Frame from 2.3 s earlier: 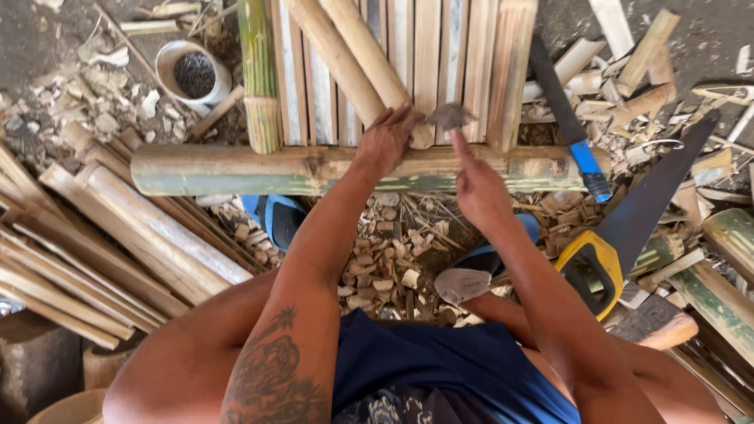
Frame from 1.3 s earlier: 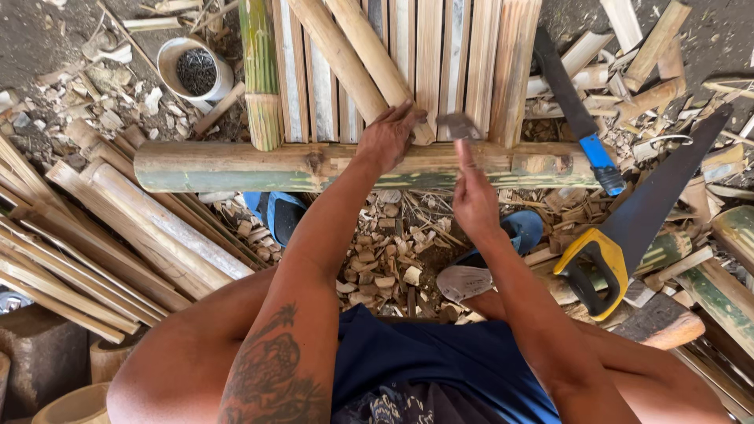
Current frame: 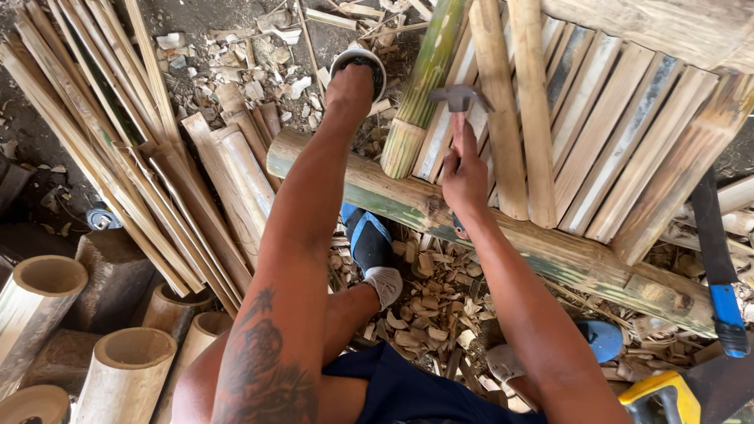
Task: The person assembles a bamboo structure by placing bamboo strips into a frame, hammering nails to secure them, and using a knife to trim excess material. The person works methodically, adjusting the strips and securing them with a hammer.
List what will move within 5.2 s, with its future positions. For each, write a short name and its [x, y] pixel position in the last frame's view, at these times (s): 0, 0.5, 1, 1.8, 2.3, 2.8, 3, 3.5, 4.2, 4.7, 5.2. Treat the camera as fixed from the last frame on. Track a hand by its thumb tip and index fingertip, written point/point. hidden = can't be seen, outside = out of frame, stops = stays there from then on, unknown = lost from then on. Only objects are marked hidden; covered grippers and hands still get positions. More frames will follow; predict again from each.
claw hammer: [459, 132] [510, 111] [547, 89] [558, 72] [546, 64] [587, 61] [580, 69] [563, 59] [558, 50] [581, 87] [468, 159]
tan bamboo strip: [239, 194] [239, 194] [239, 194] [239, 194] [239, 194] [239, 194] [239, 194] [239, 194] [239, 194] [239, 194] [252, 215]
left hand: [361, 86]/[362, 84] [369, 48]/[364, 64] [507, 6]/[513, 1] [504, 6]/outside [499, 9]/outside [521, 62]/[533, 30] [520, 107]/[540, 74] [525, 97]/[543, 73] [525, 97]/[542, 75] [518, 96]/[539, 74] [365, 86]/[372, 75]
right hand: [450, 152]/[467, 119] [504, 128]/[528, 91] [545, 102]/[566, 49] [560, 84]/[568, 32] [557, 71]/[555, 35] [583, 65]/[605, 12] [581, 74]/[598, 25] [561, 58]/[567, 17] [567, 48]/[568, 2] [578, 91]/[599, 54] [468, 186]/[475, 156]

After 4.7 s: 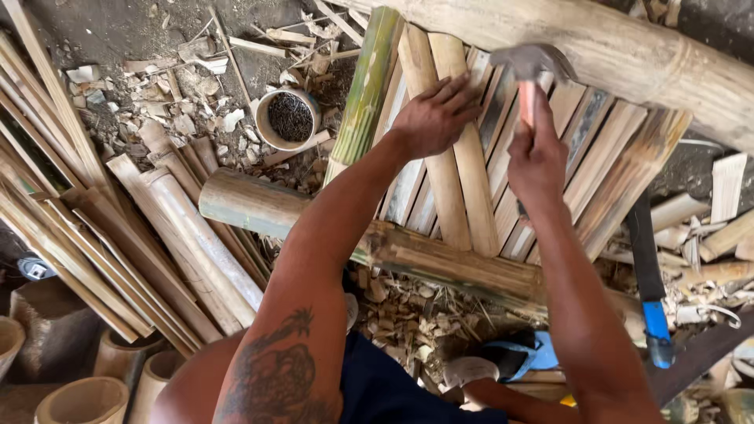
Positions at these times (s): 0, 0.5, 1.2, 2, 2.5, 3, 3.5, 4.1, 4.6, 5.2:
claw hammer: [529, 108] [415, 192] stops
machete with blue handle: [647, 269] [647, 269] [647, 269] [647, 269] [647, 269] [647, 269] [657, 294] [638, 306] [629, 297] [570, 215]
tan bamboo strip: [188, 250] [197, 269] [205, 290] [204, 251] [480, 174] [542, 234] [604, 335] [586, 330] [583, 333] [519, 187]
left hand: [462, 126]/[481, 104] [298, 123]/[305, 110] [211, 293]/[186, 286] [239, 262]/[246, 215] [457, 203]/[504, 195] [550, 208]/[539, 179] [571, 350]/[575, 324] [547, 346]/[548, 328] [550, 345]/[547, 316] [480, 212]/[471, 207]
right hand: [518, 127]/[537, 89] [413, 225]/[418, 197] [258, 326]/[242, 309] [376, 281]/[379, 252] [483, 278]/[514, 255] [619, 295]/[656, 286] [643, 349]/[655, 350] [617, 366]/[636, 368] [599, 362]/[616, 362] [541, 282]/[551, 274]

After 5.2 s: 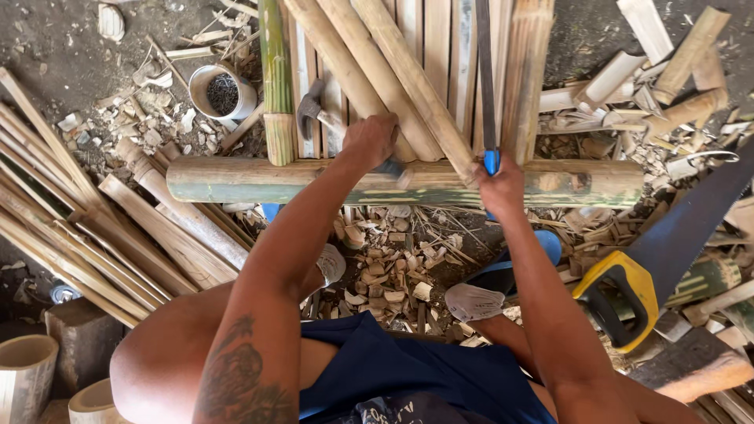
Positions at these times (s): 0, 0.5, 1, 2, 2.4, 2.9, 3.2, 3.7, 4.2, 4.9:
machete with blue handle: [488, 100] [485, 97] [482, 101] [542, 182] [539, 175] [678, 182] [642, 164] [691, 199] [593, 181] [632, 173]
tan bamboo strip: [415, 85] [418, 80] [416, 80] [414, 78] [418, 83] [422, 75] [457, 170] [534, 211] [536, 214] [537, 216]
left hand: [397, 124]/[391, 124] [424, 123]/[453, 94] [419, 125]/[449, 98] [418, 122]/[444, 100] [419, 121]/[445, 101] [426, 118]/[452, 96] [490, 187]/[502, 152] [513, 241]/[508, 224] [507, 242]/[505, 223] [502, 241]/[502, 221]
right hand: [475, 166]/[483, 156] [471, 152]/[481, 146] [469, 154]/[479, 150] [572, 191]/[582, 184] [562, 178]/[574, 175] [688, 195]/[686, 177] [629, 223]/[649, 222] [621, 259]/[652, 249] [579, 239]/[591, 235] [604, 249]/[612, 247]

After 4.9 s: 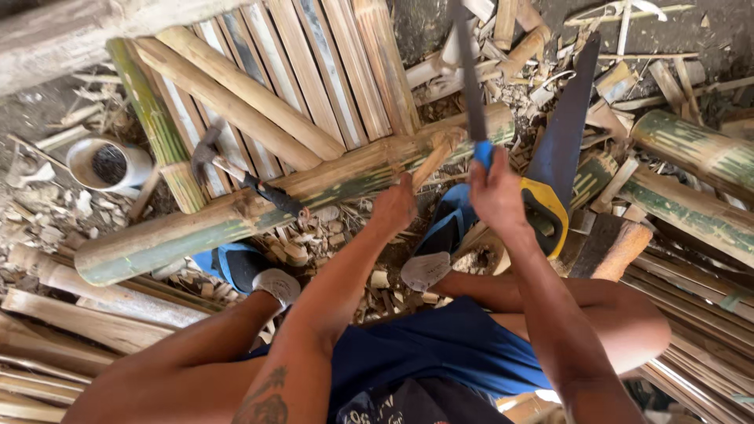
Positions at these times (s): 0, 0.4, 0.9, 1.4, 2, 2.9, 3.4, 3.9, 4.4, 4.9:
machete with blue handle: [474, 100] [451, 122] [446, 150] [531, 107] [438, 82] [435, 90] stops
tan bamboo strip: [429, 165] [423, 164] [420, 168] [423, 166] [234, 109] [286, 94] [291, 94] stops
left hand: [411, 197]/[404, 181] [412, 194]/[403, 182] [413, 196]/[407, 182] [414, 195]/[406, 180] [300, 133]/[313, 106] [271, 96]/[247, 47] [272, 96]/[251, 48] [274, 93]/[249, 45] stops
right hand: [476, 164]/[483, 161] [454, 179]/[469, 166] [454, 173]/[467, 166] [490, 169]/[514, 148] [423, 124]/[431, 100] [336, 144]/[345, 125] [338, 143]/[346, 127] [337, 138]/[345, 123] stops

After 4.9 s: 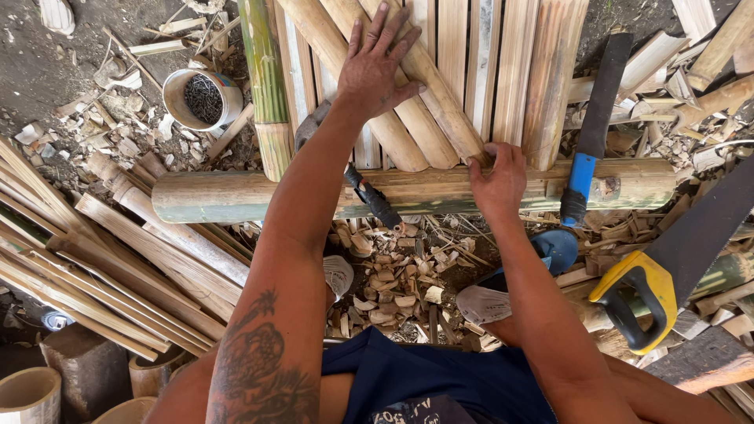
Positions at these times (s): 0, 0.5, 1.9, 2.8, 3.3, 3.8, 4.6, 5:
claw hammer: [351, 174] [351, 174] [333, 150] [572, 199] [550, 183] [556, 172] [529, 191] [529, 189]
left hand: [425, 90]/[417, 28] [428, 89]/[420, 28] [210, 99]/[202, 93] [500, 168]/[498, 155] [500, 168]/[496, 159] [499, 167]/[495, 148] [479, 162]/[502, 141] [478, 162]/[501, 139]
right hand: [472, 162]/[488, 149] [473, 164]/[489, 150] [332, 155]/[331, 157] [568, 228]/[585, 178] [549, 212]/[555, 167] [549, 202]/[556, 149] [536, 219]/[548, 173] [529, 220]/[536, 179]

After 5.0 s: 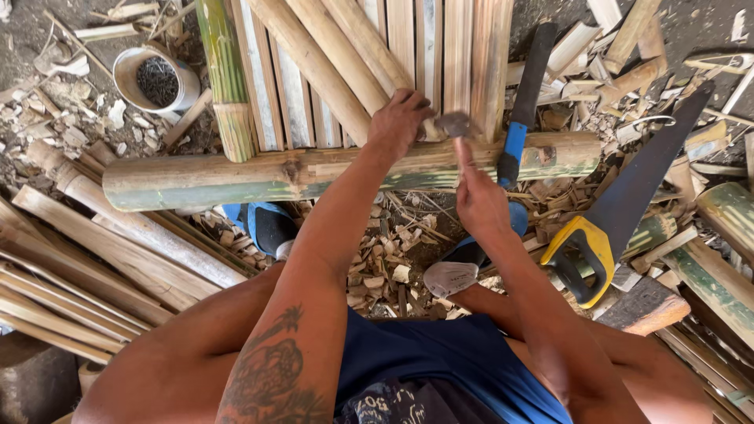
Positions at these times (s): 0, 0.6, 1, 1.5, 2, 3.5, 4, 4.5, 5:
claw hammer: [463, 155] [439, 152] [284, 106] [275, 110] [272, 108] [355, 14] outside outside outside
left hand: [417, 135]/[436, 112] [393, 126]/[408, 95] [156, 77]/[161, 63] [173, 97]/[167, 95] [146, 91]/[142, 86] outside outside outside outside
right hand: [465, 185]/[467, 144] [432, 170]/[440, 129] [289, 119]/[283, 80] [285, 134]/[272, 93] [279, 129]/[271, 89] [365, 47]/outside outside outside [360, 2]/outside

